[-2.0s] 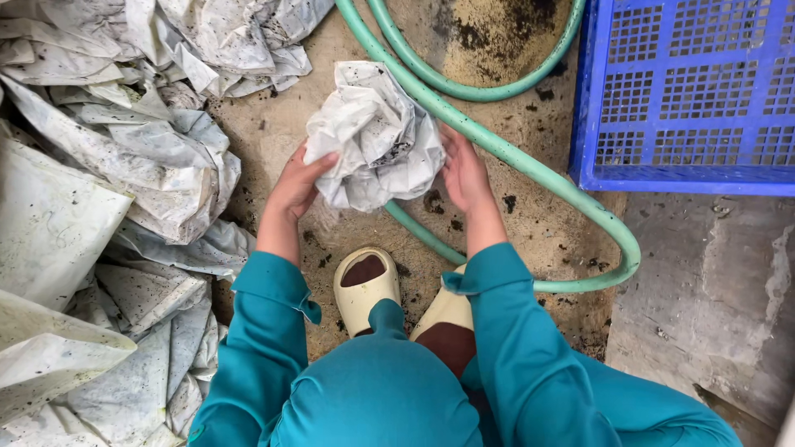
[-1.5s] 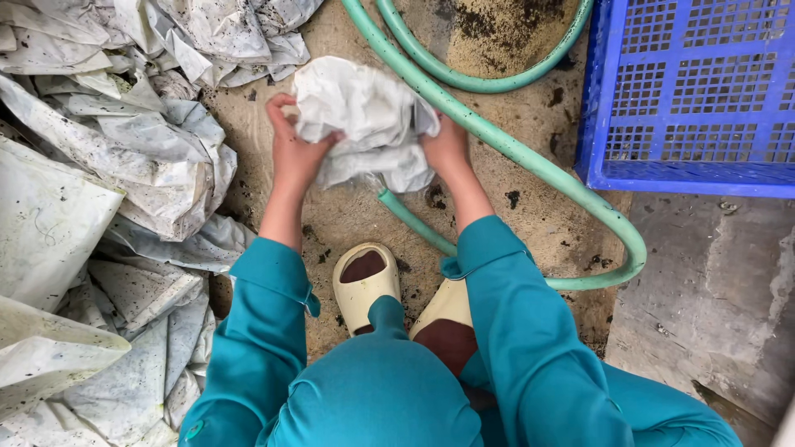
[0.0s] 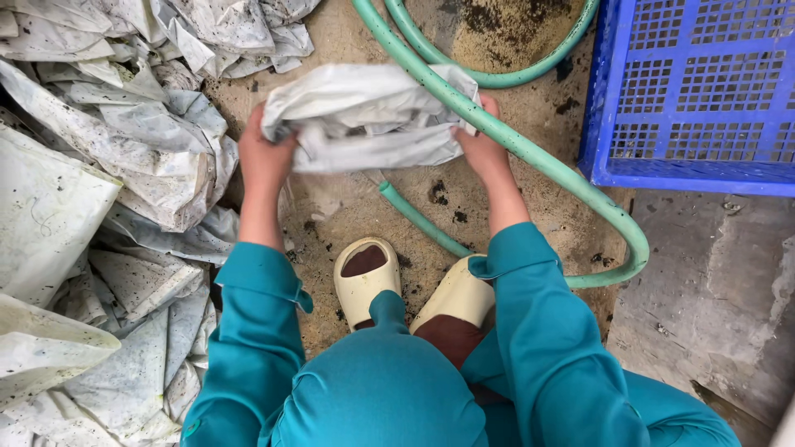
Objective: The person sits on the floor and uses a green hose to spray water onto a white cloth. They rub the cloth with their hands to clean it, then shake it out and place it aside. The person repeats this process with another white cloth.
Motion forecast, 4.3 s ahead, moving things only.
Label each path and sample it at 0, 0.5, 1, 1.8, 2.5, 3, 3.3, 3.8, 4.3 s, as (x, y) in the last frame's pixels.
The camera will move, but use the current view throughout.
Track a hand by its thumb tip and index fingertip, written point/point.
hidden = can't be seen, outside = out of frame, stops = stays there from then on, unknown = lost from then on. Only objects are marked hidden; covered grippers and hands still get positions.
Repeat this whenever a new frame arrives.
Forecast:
white cloth bag: (370, 118) (351, 101) (335, 109) (302, 136) (334, 107) (318, 102) (287, 68) (295, 98) (336, 95)
left hand: (299, 135)/(280, 102) (343, 150)/(257, 83) (338, 118)/(338, 110) (333, 136)/(320, 70) (261, 92)/(263, 90) (205, 65)/(128, 62) (379, 159)/(357, 160) (368, 179)/(346, 167) (346, 172)/(358, 170)
right hand: (451, 126)/(469, 96) (439, 124)/(449, 116) (385, 153)/(396, 120) (308, 201)/(316, 178) (394, 135)/(401, 125) (450, 151)/(460, 152) (408, 151)/(412, 162) (384, 179)/(396, 187) (415, 125)/(428, 110)

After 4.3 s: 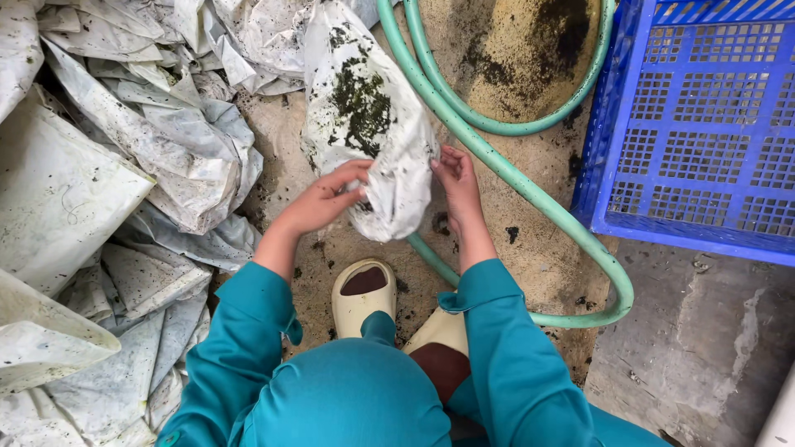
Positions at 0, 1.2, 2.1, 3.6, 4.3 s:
white cloth bag: (366, 122) (392, 132) (406, 150) (416, 159) (416, 155)
green hose: (519, 179) (519, 179) (537, 199) (548, 212) (533, 195)
left hand: (368, 193)/(380, 193) (330, 125)/(312, 111) (375, 202)/(358, 152) (392, 213)/(383, 202) (376, 195)/(372, 212)
right hand: (432, 158)/(444, 146) (532, 173)/(528, 174) (398, 239)/(407, 213) (401, 235)/(408, 212) (419, 201)/(414, 213)

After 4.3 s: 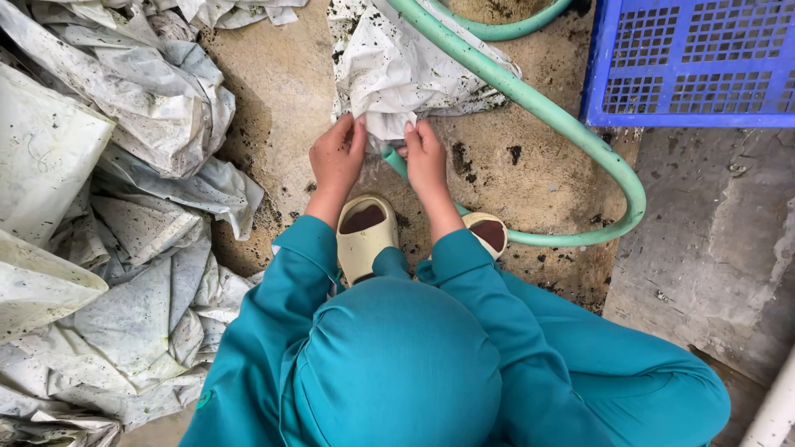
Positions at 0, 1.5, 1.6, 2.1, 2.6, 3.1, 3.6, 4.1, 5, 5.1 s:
white cloth bag: (397, 72) (391, 69) (391, 69) (397, 51) (398, 55) (399, 52) (398, 59) (390, 42) (397, 49) (396, 48)
green hose: (532, 101) (525, 94) stops
left hand: (357, 120)/(357, 140) (317, 116)/(301, 95) (333, 112)/(310, 86) (373, 101)/(354, 111) (365, 95)/(332, 64) (374, 136)/(376, 97) (353, 127)/(357, 92) (364, 111)/(357, 65) (343, 93)/(318, 55) (344, 91)/(321, 53)
right hand: (409, 125)/(405, 140) (394, 159)/(397, 131) (390, 162)/(392, 137) (384, 162)/(401, 106) (392, 158)/(411, 108) (390, 152)/(397, 105) (399, 150)/(414, 110) (396, 146)/(417, 93) (385, 156)/(381, 107) (383, 155)/(384, 104)

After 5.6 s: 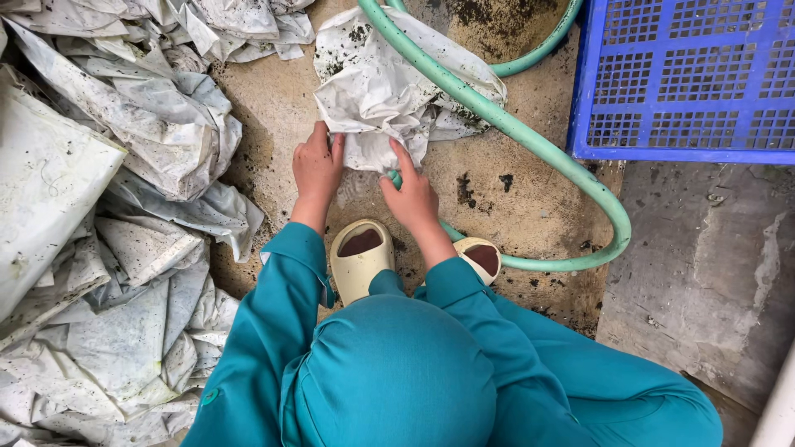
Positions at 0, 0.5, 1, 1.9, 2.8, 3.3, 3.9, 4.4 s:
white cloth bag: (388, 89) (388, 90) (391, 88) (390, 83) (392, 84) (388, 84) (388, 94) (370, 83)
green hose: (514, 128) (514, 128) (514, 128) (516, 130) (521, 132) (521, 133) (526, 137) (539, 143)
left hand: (344, 135)/(332, 140) (354, 154)/(356, 137) (343, 155)/(345, 125) (373, 161)/(366, 132) (365, 148)/(369, 136) (379, 159)/(388, 127) (343, 135)/(354, 121) (277, 78)/(271, 58)
right hand: (385, 181)/(392, 140) (381, 183)/(373, 142) (383, 179)/(398, 133) (385, 182)/(391, 167) (381, 186)/(383, 176) (382, 164)/(383, 173) (402, 173)/(404, 162) (413, 163)/(408, 160)

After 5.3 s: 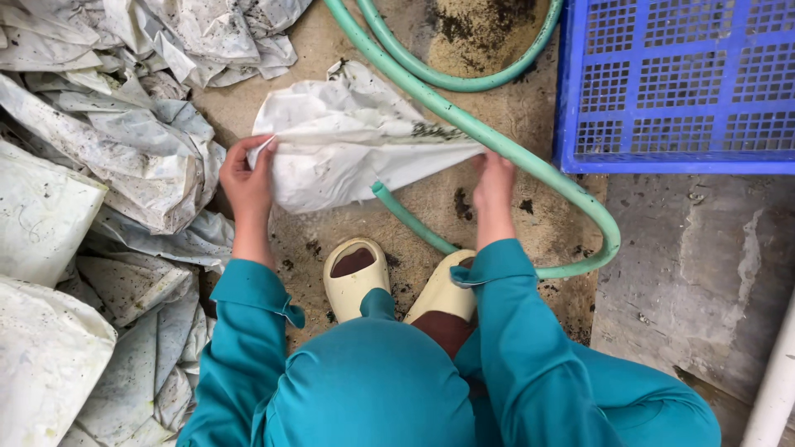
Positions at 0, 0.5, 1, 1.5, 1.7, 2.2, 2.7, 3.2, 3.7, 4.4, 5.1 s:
white cloth bag: (354, 139) (364, 138) (354, 106) (373, 137) (367, 145) (364, 127) (375, 144) (383, 153) (377, 122) (356, 140) (314, 107)
left hand: (276, 144)/(270, 140) (291, 145)/(282, 161) (325, 153)/(335, 141) (369, 225)/(374, 219) (369, 220)/(367, 219) (305, 169)/(304, 165) (326, 170)/(320, 160) (334, 138)/(311, 116) (304, 102)/(309, 91) (295, 161)/(305, 169) (239, 108)/(178, 93)
right hand: (491, 142)/(490, 139) (417, 190)/(416, 184) (396, 209)/(405, 200) (384, 184)/(391, 180) (366, 136)/(368, 104) (473, 139)/(475, 129) (468, 143)/(466, 140) (456, 125)/(455, 129) (483, 94)/(484, 111) (476, 112)/(468, 127) (365, 165)/(361, 164)

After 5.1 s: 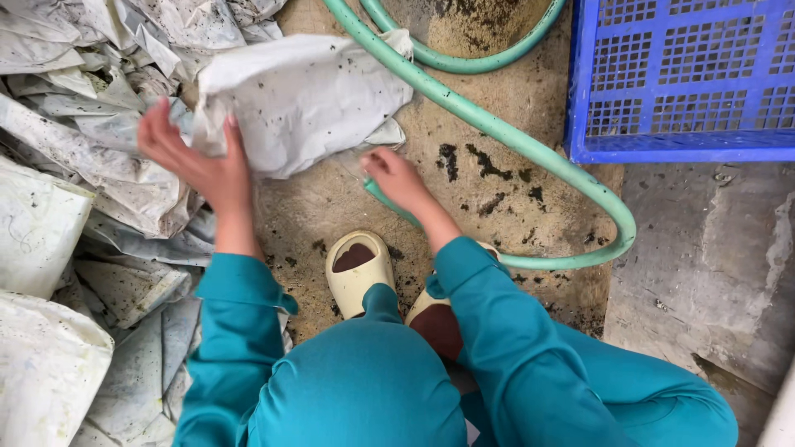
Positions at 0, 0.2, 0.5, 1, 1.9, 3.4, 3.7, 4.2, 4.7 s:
white cloth bag: (304, 106) (318, 108) (376, 114) (381, 125) (277, 117) (342, 108) (342, 114) (334, 107) (337, 96)
green hose: (515, 140) (515, 140) (515, 140) (515, 140) (535, 154) (556, 169) (565, 184) (555, 171) (548, 164)
left hand: (226, 111)/(161, 99) (299, 156)/(280, 128) (357, 176)/(358, 151) (367, 192)/(360, 187) (116, 115)/(123, 96) (368, 161)/(398, 123) (373, 174)/(410, 127) (339, 183)/(377, 170) (378, 176)/(391, 166)
right hand: (363, 162)/(359, 161) (354, 169)/(358, 186) (345, 194)/(355, 204) (363, 175)/(365, 180) (388, 196)/(395, 181) (393, 210)/(402, 183) (391, 218)/(394, 169) (384, 216)/(388, 174) (384, 210)/(390, 186)

